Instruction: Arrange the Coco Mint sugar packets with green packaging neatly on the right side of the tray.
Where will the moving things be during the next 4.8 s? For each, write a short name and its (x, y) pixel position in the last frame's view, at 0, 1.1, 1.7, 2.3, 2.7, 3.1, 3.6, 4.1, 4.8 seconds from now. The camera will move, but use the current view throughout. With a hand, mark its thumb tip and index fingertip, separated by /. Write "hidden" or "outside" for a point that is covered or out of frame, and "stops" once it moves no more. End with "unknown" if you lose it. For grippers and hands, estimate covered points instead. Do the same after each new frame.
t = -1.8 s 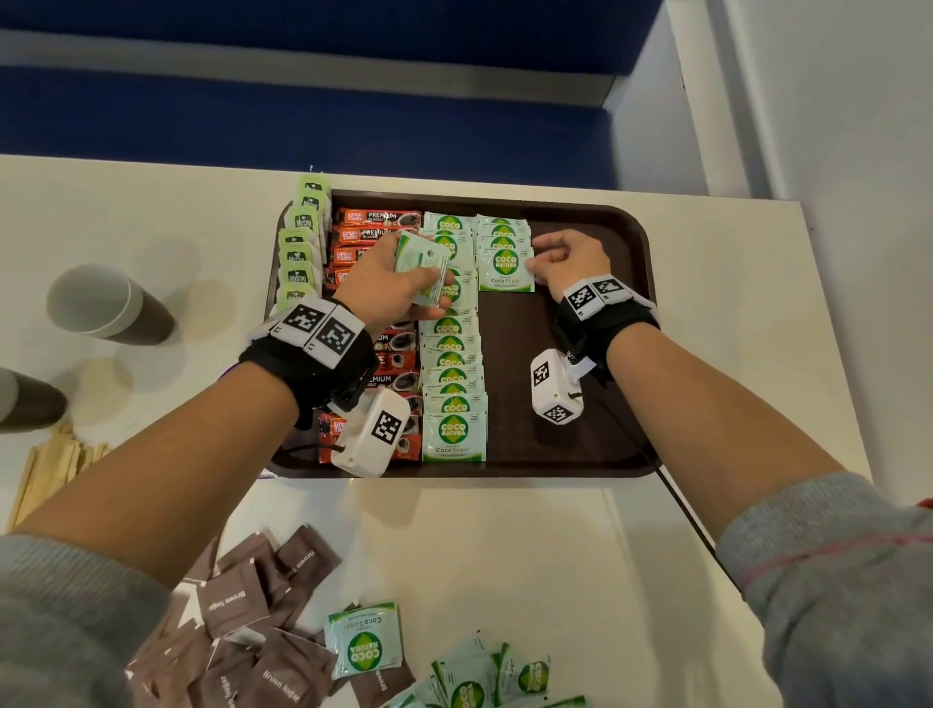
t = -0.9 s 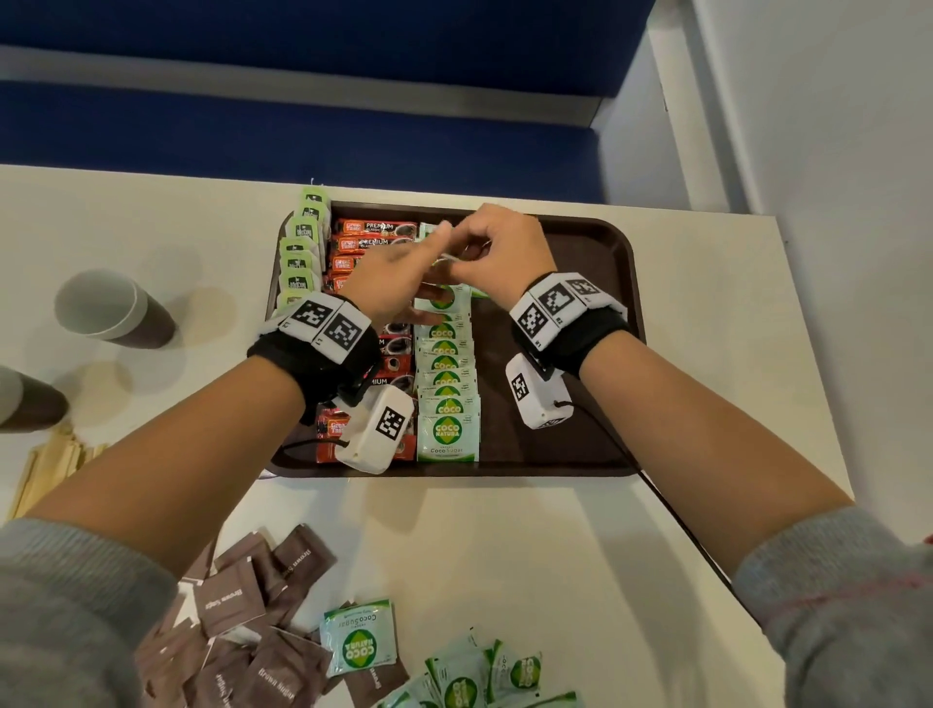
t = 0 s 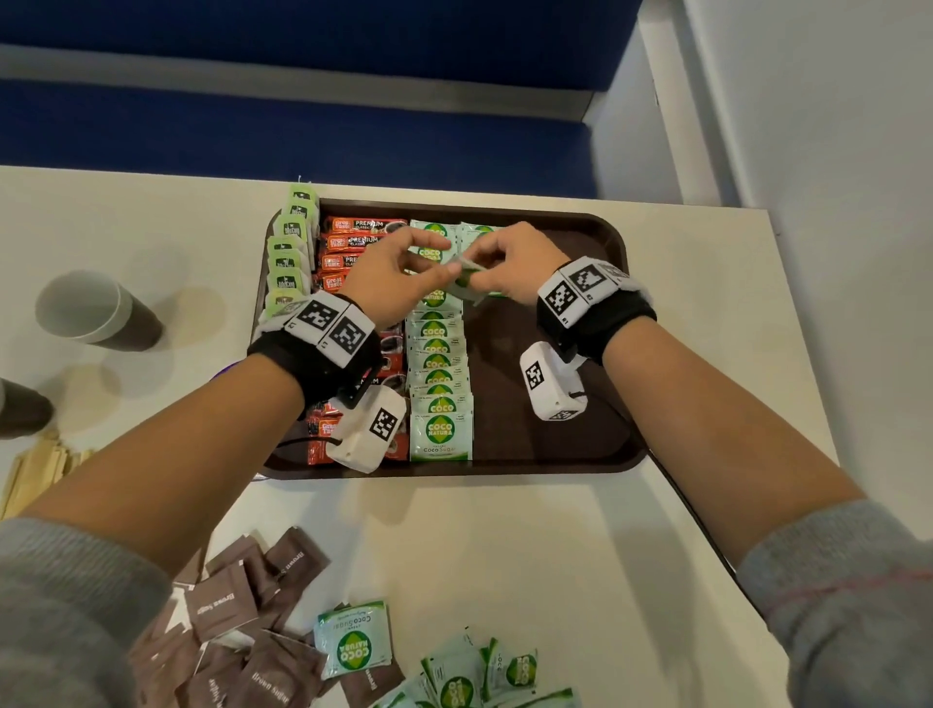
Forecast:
green Coco sugar packet: (465, 277) (490, 287) stops
green Coco sugar packet: (354, 639) (354, 639) (354, 639) (367, 642) (383, 604) outside outside (441, 693) hidden
bunch of green Coco sugar packets: (469, 674) (469, 674) (469, 674) (454, 657) (467, 615) (485, 558) (486, 548) (483, 547) (452, 442)
left hand: (459, 264)/(448, 250) (440, 279)/(437, 270) (443, 507)/(436, 465) (370, 655)/(382, 584) (387, 611)/(384, 567) outside/(454, 654) outside/(434, 670) (441, 703)/(434, 649) (436, 490)/(442, 468)
right hand: (462, 281)/(452, 269) (496, 284)/(521, 254) (441, 476)/(443, 442) outside/(413, 651) outside/(441, 634) (484, 648)/(464, 576) (481, 635)/(483, 532) (484, 638)/(477, 539) (451, 489)/(478, 418)

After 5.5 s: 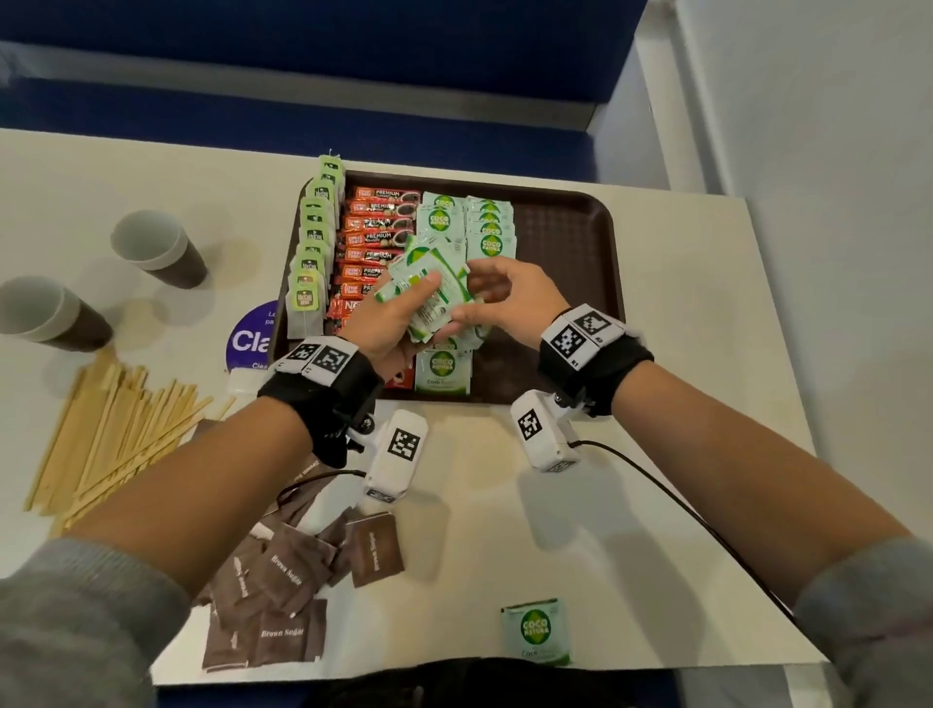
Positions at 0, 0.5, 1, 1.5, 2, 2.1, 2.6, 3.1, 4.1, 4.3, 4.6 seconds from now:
bunch of green Coco sugar packets: (429, 286) (421, 264) (445, 295) (440, 307) (406, 296) (407, 296) (425, 301) (429, 305) (417, 262) (414, 265) (423, 269)
green Coco sugar packet: hidden (524, 371) (506, 319) hidden hidden hidden hidden hidden hidden hidden hidden
green Coco sugar packet: hidden (458, 369) (458, 369) (458, 369) (457, 369) (451, 368) (474, 284) (483, 276) (450, 257) (457, 259) (476, 251)
left hand: (441, 276)/(454, 265) (432, 253)/(428, 246) (463, 288)/(464, 274) (460, 306)/(468, 295) (424, 292)/(423, 296) (426, 293)/(427, 292) (441, 296)/(446, 289) (443, 301)/(446, 295) (433, 267)/(433, 257) (439, 267)/(442, 256) (447, 269)/(446, 250)
right hand: (448, 314)/(463, 267) (477, 344)/(484, 311) (498, 304)/(498, 281) (484, 273)/(481, 233) (460, 377)/(479, 347) (456, 379)/(473, 345) (463, 304)/(479, 297) (490, 274)/(472, 250) (478, 236)/(493, 206) (464, 254)/(468, 247) (491, 252)/(497, 247)

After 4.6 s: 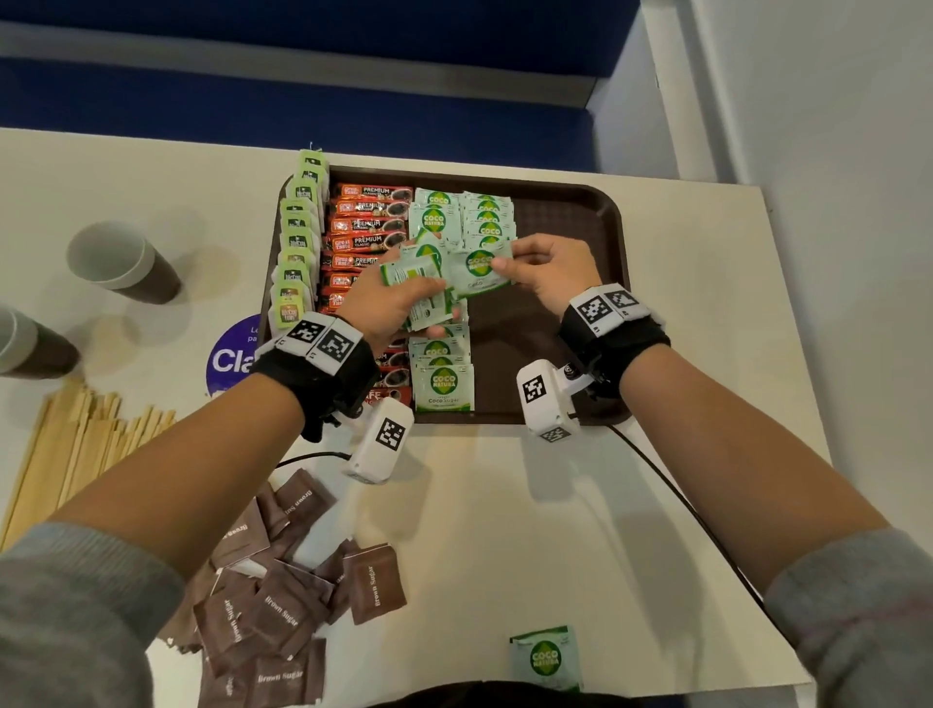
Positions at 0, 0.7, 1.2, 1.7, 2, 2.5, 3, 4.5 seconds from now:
green Coco sugar packet: hidden hidden hidden (450, 250) (456, 239) (509, 240) (496, 286) (490, 282)
left hand: (445, 282)/(443, 258) (440, 271)/(435, 257) (441, 273)/(437, 257) (456, 280)/(455, 263) (461, 287)/(456, 237) (434, 277)/(438, 236) stops
right hand: (492, 260)/(499, 252) (508, 264)/(516, 259) (505, 256)/(519, 256) (449, 246)/(454, 232) (469, 229)/(478, 229) (524, 241)/(527, 232) (506, 282)/(518, 273) (481, 303)/(480, 255)

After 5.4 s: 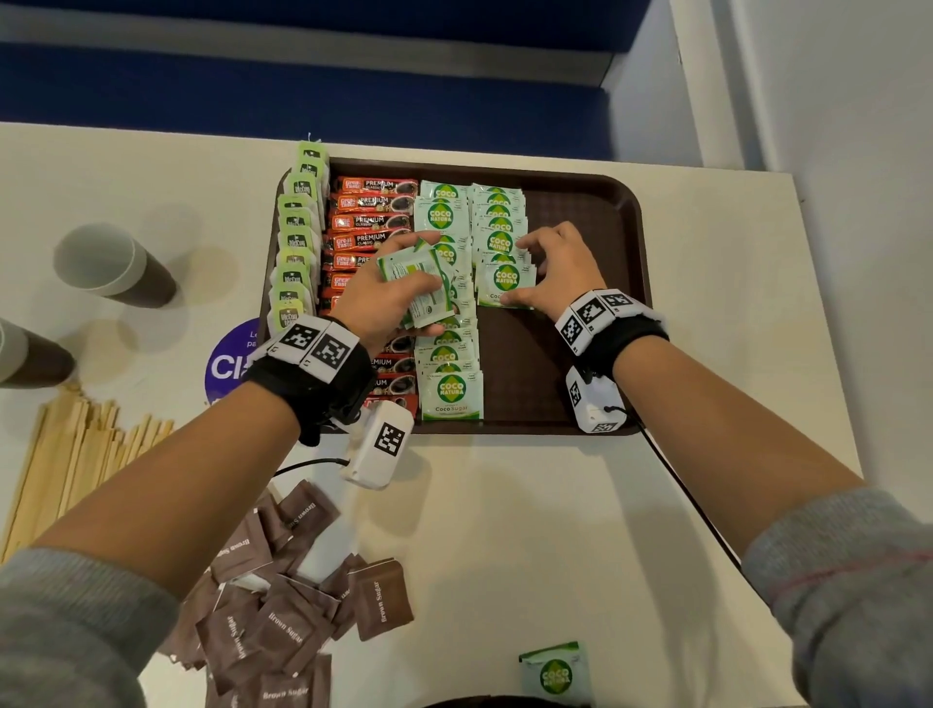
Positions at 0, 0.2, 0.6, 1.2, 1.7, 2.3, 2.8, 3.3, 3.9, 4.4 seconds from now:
bunch of green Coco sugar packets: (418, 283) (418, 282) (433, 286) (423, 283) (433, 286) (436, 296) (424, 291) stops
green Coco sugar packet: hidden hidden hidden (479, 251) (523, 247) (487, 319) (519, 298) (506, 306) stops
left hand: (442, 280)/(444, 238) (442, 280)/(444, 237) (459, 284)/(447, 249) (447, 276)/(449, 237) (458, 269)/(462, 242) (469, 278)/(468, 269) (454, 271)/(459, 261) (452, 273)/(456, 261) (449, 267)/(453, 256) (452, 270)/(452, 254)
right hand: (497, 299)/(519, 245) (497, 295)/(522, 242) (480, 246)/(491, 239) (498, 248)/(493, 217) (524, 258)/(542, 233) (478, 274)/(477, 283) (529, 296)/(545, 298) (516, 298)/(536, 295) (504, 264)/(523, 239) (512, 248)/(528, 234)

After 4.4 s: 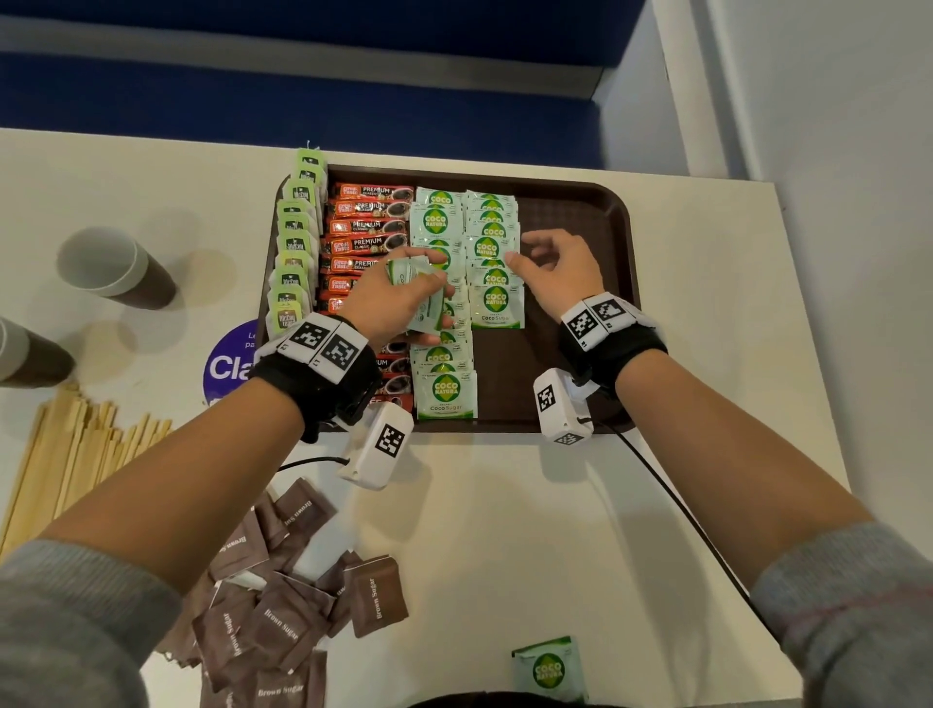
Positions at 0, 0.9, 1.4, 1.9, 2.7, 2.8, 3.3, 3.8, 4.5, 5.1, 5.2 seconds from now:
bunch of green Coco sugar packets: (418, 290) (417, 282) (421, 283) (421, 286) (421, 292) (420, 293) (430, 306) (416, 297) (440, 304) (414, 293) (410, 293)
green Coco sugar packet: hidden (442, 290) (445, 328) (511, 309) (506, 330) (504, 330) (516, 359) stops
green Coco sugar packet: hidden hidden hidden hidden hidden hidden hidden (473, 307) (486, 341) (511, 318) (521, 341)
left hand: (447, 272)/(447, 257) (407, 235)/(435, 226) (441, 270)/(444, 226) (440, 265)/(435, 262) (440, 272)/(438, 270) (440, 273)/(437, 271) (465, 297)/(455, 283) (456, 298)/(443, 282) (479, 318)/(473, 293) (431, 291)/(430, 282) (426, 288)/(425, 280)
right hand: (505, 252)/(520, 239) (460, 259)/(459, 251) (459, 272)/(456, 252) (518, 289)/(521, 281) (513, 318)/(528, 312) (511, 320)/(528, 313) (462, 277)/(477, 282) (487, 298)/(485, 282) (481, 330)/(478, 310) (521, 314)/(512, 292) (525, 331)/(520, 312)

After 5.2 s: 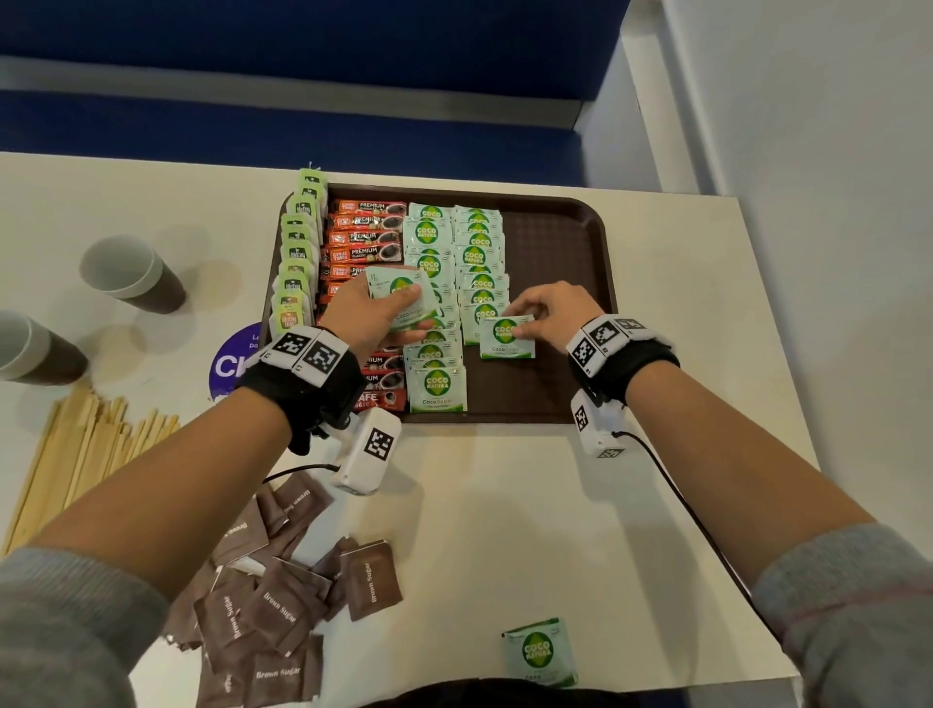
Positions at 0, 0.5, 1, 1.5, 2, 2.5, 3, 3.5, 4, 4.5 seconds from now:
green Coco sugar packet: (506, 337) (494, 337) (488, 336) (487, 328) (487, 328) (487, 328) (487, 328) hidden hidden hidden
green Coco sugar packet: hidden hidden hidden (433, 304) (503, 348) (491, 349) (487, 350) (487, 350) (487, 350) hidden
green Coco sugar packet: hidden hidden hidden hidden (400, 298) (401, 301) (422, 307) (450, 321) (513, 356) (493, 357)
left hand: (418, 288)/(417, 282) (422, 290)/(419, 287) (423, 290)/(420, 288) (445, 293)/(439, 284) (413, 278)/(420, 280) (417, 281)/(421, 280) (438, 303)/(436, 290) (463, 328)/(443, 305) (436, 320)/(427, 303) (460, 350)/(458, 336)
right hand: (510, 330)/(506, 313) (496, 333)/(510, 311) (492, 328)/(511, 305) (450, 294)/(459, 292) (512, 331)/(518, 331) (506, 337)/(516, 334) (485, 292)/(497, 296) (458, 308)/(465, 305) (526, 347)/(527, 345) (508, 348)/(518, 345)

